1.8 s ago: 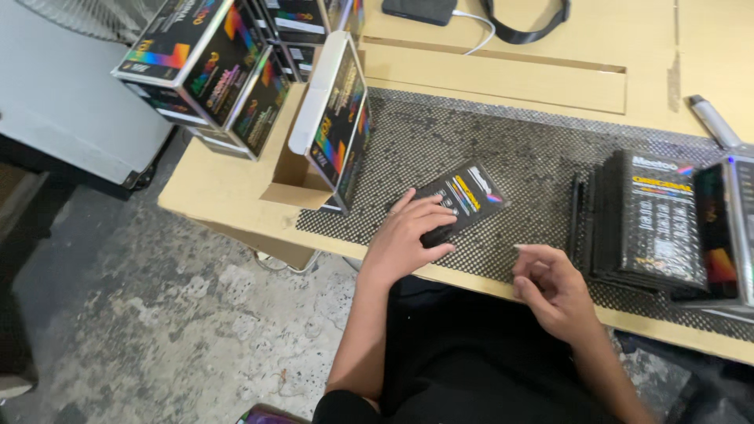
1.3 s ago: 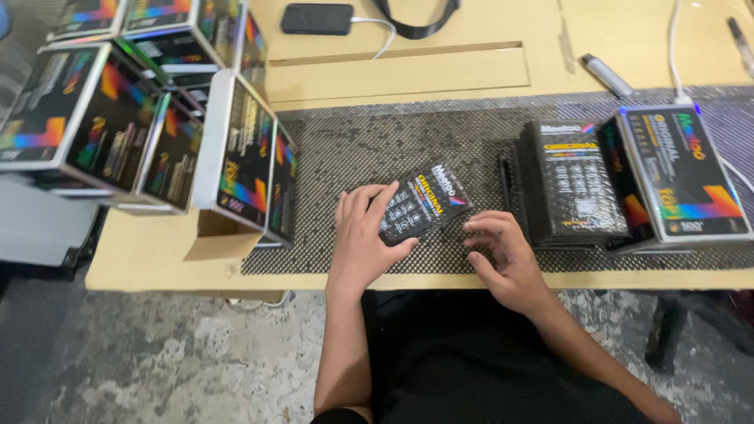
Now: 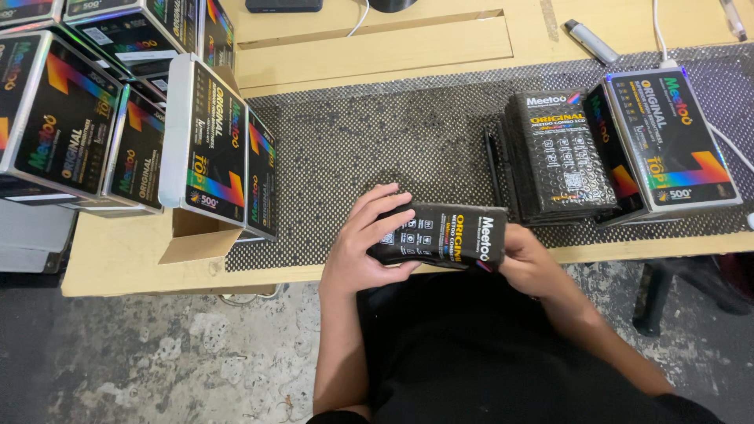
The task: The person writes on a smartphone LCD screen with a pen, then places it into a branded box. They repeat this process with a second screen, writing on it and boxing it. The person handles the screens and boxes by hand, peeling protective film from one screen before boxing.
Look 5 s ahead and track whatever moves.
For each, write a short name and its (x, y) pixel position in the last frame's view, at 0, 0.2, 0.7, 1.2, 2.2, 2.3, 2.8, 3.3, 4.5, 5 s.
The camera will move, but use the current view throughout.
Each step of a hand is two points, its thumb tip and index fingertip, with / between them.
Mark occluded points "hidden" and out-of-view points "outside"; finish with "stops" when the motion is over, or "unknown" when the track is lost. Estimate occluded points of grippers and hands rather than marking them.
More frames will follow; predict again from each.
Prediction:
black Meetoo screen sleeve: (436, 234) (432, 228) (417, 192) (406, 188) stops
smartphone LCD screen with orange flex cable: hidden (521, 234) (573, 195) (570, 199) (530, 227) (509, 220) (425, 157) (407, 137) (423, 147) (420, 145)
left hand: (422, 265)/(416, 220) (420, 263)/(406, 215) (408, 240)/(380, 186) (414, 232)/(386, 211) (407, 244)/(446, 232) (431, 261)/(461, 255) (423, 224)/(443, 224) (410, 198)/(419, 185) (418, 200)/(429, 180) (421, 201)/(430, 181)
right hand: (474, 259)/(478, 275) (525, 258)/(515, 273) (625, 234)/(600, 218) (624, 236)/(597, 225) (583, 198)/(571, 169) (547, 182)/(542, 187) (441, 202)/(438, 192) (439, 212)/(445, 183) (422, 231)/(420, 223) (423, 228)/(419, 221)

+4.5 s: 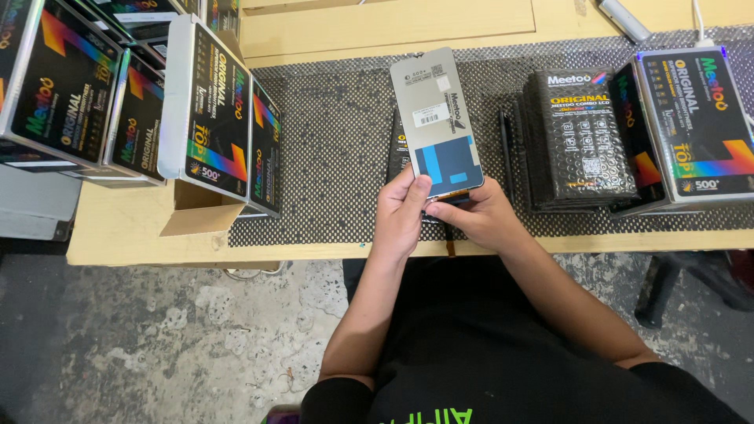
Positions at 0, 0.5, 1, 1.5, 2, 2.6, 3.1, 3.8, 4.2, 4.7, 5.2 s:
smartphone LCD screen with orange flex cable: (436, 124) (433, 121) (430, 118) (430, 117) (429, 118) (428, 116) (430, 115) (408, 114) (405, 112) (426, 116) (427, 118)
left hand: (428, 180)/(441, 159) (431, 181)/(442, 160) (435, 184)/(445, 168) (429, 183)/(444, 173) (424, 182)/(438, 160) (426, 183)/(433, 152) (428, 184)/(436, 155) (405, 175)/(422, 159) (411, 174)/(418, 149) (424, 180)/(433, 156) (420, 182)/(437, 167)
right hand: (430, 213)/(429, 204) (432, 209)/(428, 202) (439, 206)/(440, 220) (455, 201)/(434, 205) (471, 197)/(438, 210) (464, 203)/(447, 217) (464, 206)/(448, 214) (432, 219)/(433, 221) (456, 265)/(451, 235) (469, 285)/(470, 275) (436, 229)/(435, 208)

